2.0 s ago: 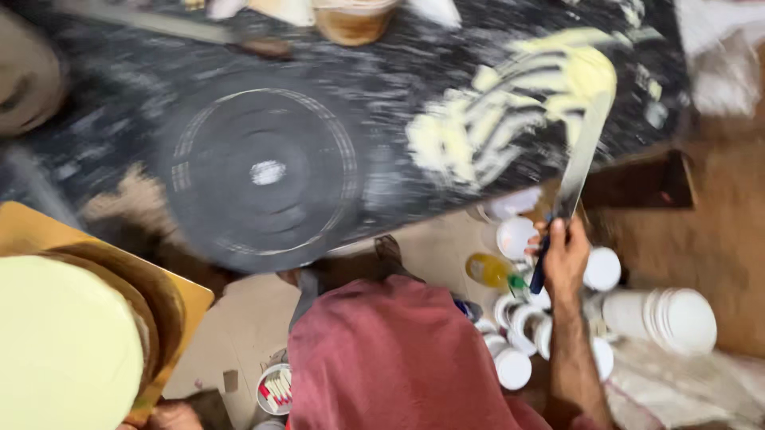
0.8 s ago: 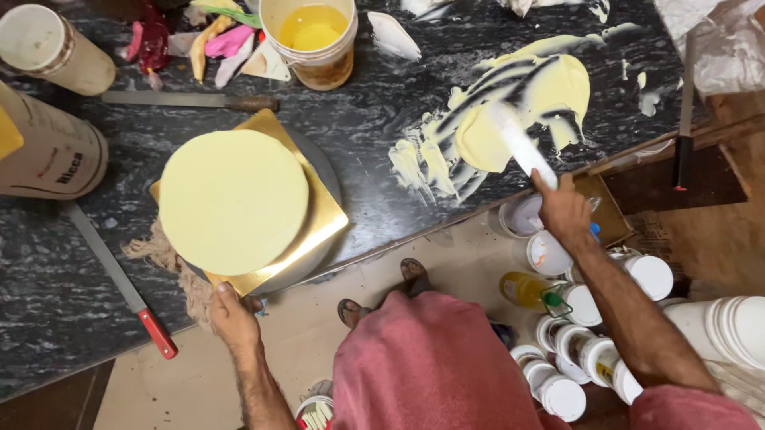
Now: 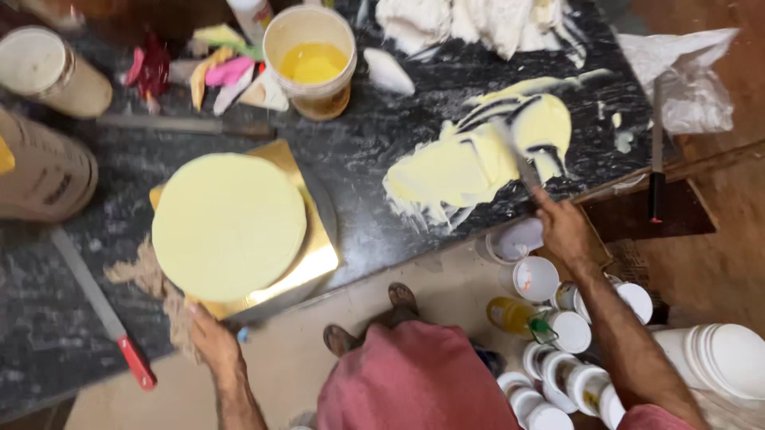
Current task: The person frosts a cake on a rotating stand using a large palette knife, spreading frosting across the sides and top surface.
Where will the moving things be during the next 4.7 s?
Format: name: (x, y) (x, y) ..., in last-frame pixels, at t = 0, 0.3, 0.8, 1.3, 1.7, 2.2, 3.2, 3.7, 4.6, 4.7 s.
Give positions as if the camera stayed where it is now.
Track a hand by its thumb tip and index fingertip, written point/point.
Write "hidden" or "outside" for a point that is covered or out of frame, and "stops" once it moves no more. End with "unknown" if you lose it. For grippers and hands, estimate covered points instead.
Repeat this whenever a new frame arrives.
yellow frosted cake on gold board: (232, 226) (235, 218) (245, 208) (242, 214) (253, 204) (266, 198) (306, 179) (291, 163) (295, 169) (287, 181)
blue-handled palette knife: (532, 182) (495, 206) (478, 218) (479, 188) (436, 222) (455, 229) (527, 220) (289, 164) (277, 212) (301, 230)
round dark cake turntable: (293, 221) (290, 223) (293, 223) (294, 215) (304, 205) (313, 207) (303, 246) (314, 178) (329, 152) (316, 162)
left hand: (193, 306)/(214, 296) (193, 303)/(212, 292) (199, 297)/(219, 284) (196, 298)/(189, 282) (210, 285)/(200, 272) (230, 278)/(235, 266) (221, 295)/(244, 262) (332, 233)/(302, 225) (317, 231)/(322, 223) (294, 232)/(296, 220)
right hand: (532, 215)/(527, 191) (500, 218)/(502, 197) (481, 234)/(479, 209) (485, 210)/(489, 187) (453, 255)/(444, 225) (458, 245)/(454, 233) (541, 233)/(527, 220) (319, 150)/(278, 153) (286, 213)/(272, 210) (314, 233)/(294, 229)

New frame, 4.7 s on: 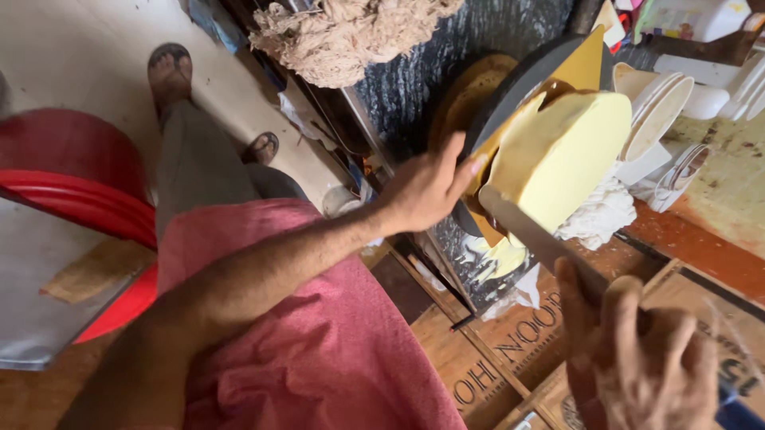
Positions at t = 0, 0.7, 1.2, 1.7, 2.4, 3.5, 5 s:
yellow frosted cake on gold board: (557, 161) (489, 109) (483, 88) (512, 130) (563, 142) (575, 184) (525, 141)
blue-handled palette knife: (571, 265) (474, 281) (496, 276) (500, 304) (638, 134) (571, 326) (496, 298)
round dark cake turntable: (502, 113) (412, 174) (426, 159) (432, 179) (508, 97) (524, 126) (459, 209)
left hand: (474, 165)/(465, 140) (411, 94)/(408, 79) (429, 87)/(422, 64) (431, 113)/(424, 95) (491, 136)/(481, 131) (505, 116)/(494, 118) (451, 156)/(440, 146)
right hand: (609, 317)/(581, 266) (464, 296)/(476, 287) (479, 292)/(492, 279) (503, 314)/(502, 295) (676, 185)/(646, 143) (585, 363)/(584, 336) (498, 306)/(496, 287)

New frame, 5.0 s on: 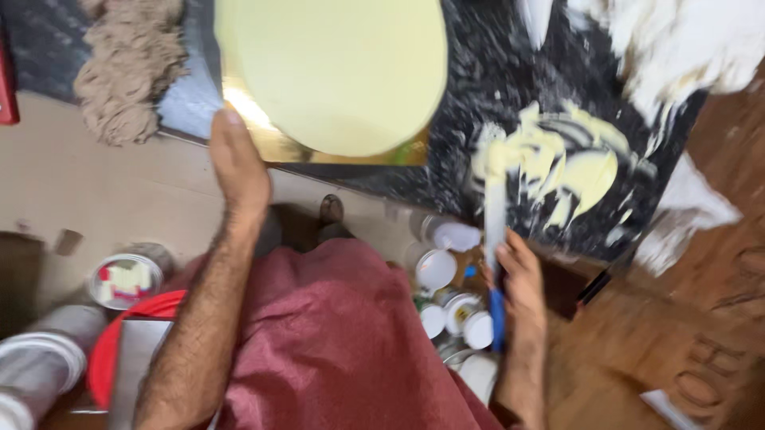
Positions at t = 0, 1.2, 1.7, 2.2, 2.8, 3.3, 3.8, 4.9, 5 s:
yellow frosted cake on gold board: (332, 54) (303, 49) (345, 49) (333, 57) (313, 48) (349, 63) (401, 36) (350, 23) (370, 27)
blue-handled palette knife: (496, 239) outside (436, 201) (552, 229) (498, 215) (503, 248) (517, 104) (344, 98) (386, 138)
round dark cake turntable: (323, 161) (270, 45) (299, 111) (311, 157) (382, 118) (325, 158) (340, 65) (307, 32) (314, 38)
left hand: (230, 117)/(248, 114) (281, 110)/(275, 91) (264, 22)/(289, 41) (216, 69)/(239, 69) (220, 97)/(240, 81) (227, 76)/(256, 70) (316, 84)/(320, 82) (298, 32)/(318, 43) (299, 10)/(321, 27)
right hand: (498, 247)/(493, 227) outside (505, 221)/(450, 185) (538, 242)/(548, 231) (503, 246)/(514, 221) (509, 258)/(507, 241) (555, 138)/(540, 94) (369, 100)/(343, 78) (414, 156)/(384, 125)

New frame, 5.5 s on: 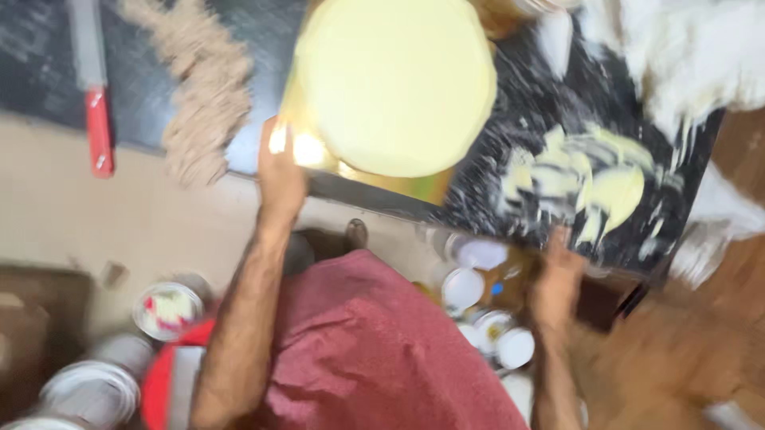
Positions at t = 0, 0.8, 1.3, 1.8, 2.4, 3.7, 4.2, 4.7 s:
yellow frosted cake on gold board: (392, 81) (327, 70) (349, 79) (366, 85) (366, 74) (424, 59) (359, 67) (388, 70)
blue-handled palette knife: (562, 227) (530, 246) (537, 211) (553, 235) (502, 247) (673, 127) (412, 36) (396, 83)
round dark cake turntable: (365, 179) (385, 130) (407, 141) (409, 144) (427, 127) (343, 47) (313, 44) (341, 56)
left hand: (284, 129)/(288, 117) (252, 127)/(270, 126) (258, 115)/(269, 118) (268, 126)/(283, 135) (288, 143)/(300, 148) (320, 92)/(334, 95) (313, 86)/(324, 90) (338, 88)/(349, 90)
right hand: (545, 275)/(558, 243) (530, 263)/(545, 245) (535, 231)/(551, 217) (528, 263)/(542, 241) (503, 269)/(494, 270) (718, 180)/(699, 123) (463, 44)/(417, 30) (434, 79)/(398, 74)

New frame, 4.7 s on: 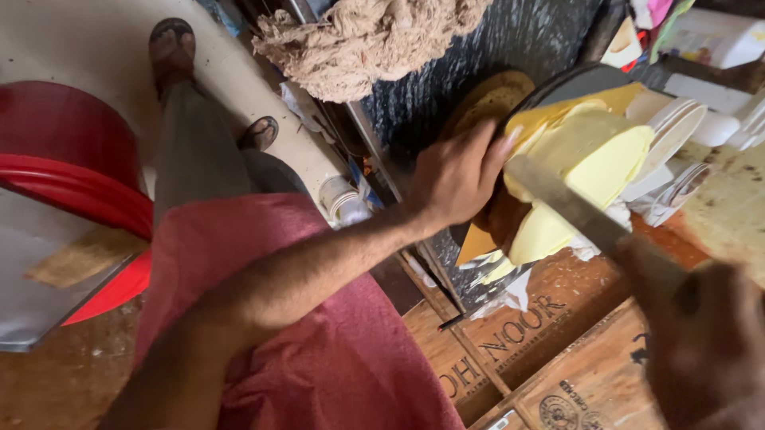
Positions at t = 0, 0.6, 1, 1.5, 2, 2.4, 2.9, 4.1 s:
yellow frosted cake on gold board: (574, 182) (565, 215) (481, 115) (482, 87) (480, 87) (518, 127) (520, 163) (597, 198)
blue-handled palette knife: (604, 233) (525, 330) (465, 292) (490, 277) (504, 298) (501, 290) (471, 301) (633, 254)
round dark cake turntable: (532, 110) (495, 190) (431, 166) (447, 158) (449, 160) (482, 189) (447, 221) (553, 161)
left hand: (505, 139)/(500, 136) (510, 143)/(503, 133) (431, 116)/(422, 92) (424, 124)/(418, 89) (413, 133)/(411, 102) (460, 170)/(463, 126) (486, 149)/(469, 117) (512, 228)/(504, 194)
right hand: (657, 284)/(622, 239) (514, 352)/(525, 337) (461, 303)/(461, 297) (483, 293)/(492, 283) (494, 312)/(499, 304) (486, 308)/(502, 295) (472, 315)/(475, 298) (683, 280)/(652, 240)

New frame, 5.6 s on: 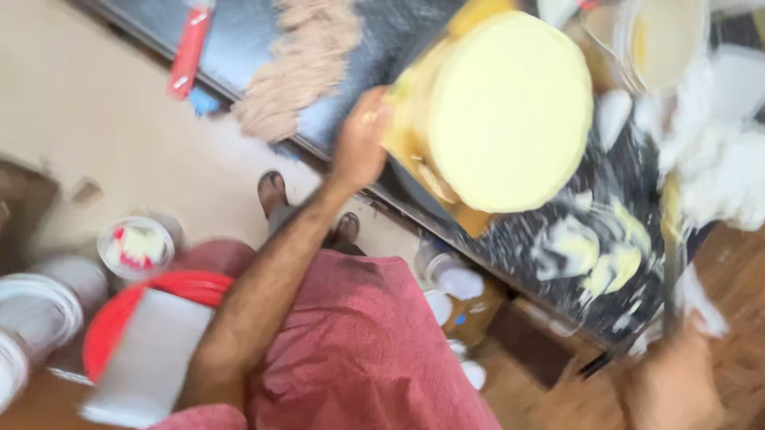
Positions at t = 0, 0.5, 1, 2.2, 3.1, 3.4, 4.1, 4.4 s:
yellow frosted cake on gold board: (504, 115) (420, 90) (420, 81) (423, 88) (492, 101) (479, 88) (478, 102) (478, 95)
blue-handled palette knife: (672, 281) (578, 332) (495, 279) (568, 295) (600, 148) (499, 69) (493, 115) (502, 82)
round dark cake turntable: (412, 143) (458, 153) (459, 141) (471, 151) (425, 102) (424, 81) (424, 96) (423, 83)
left hand: (382, 108)/(387, 90) (346, 140)/(347, 113) (334, 138)/(337, 115) (351, 165)/(354, 126) (414, 104)/(417, 108) (423, 93)/(430, 100) (431, 92)/(436, 95) (431, 78)/(435, 84)
right hand: (606, 309)/(618, 266) (566, 340)/(583, 331) (502, 293)/(506, 279) (565, 321)/(573, 303) (658, 182)/(625, 134) (543, 100)/(500, 75) (545, 108)/(503, 93) (544, 101)/(503, 86)

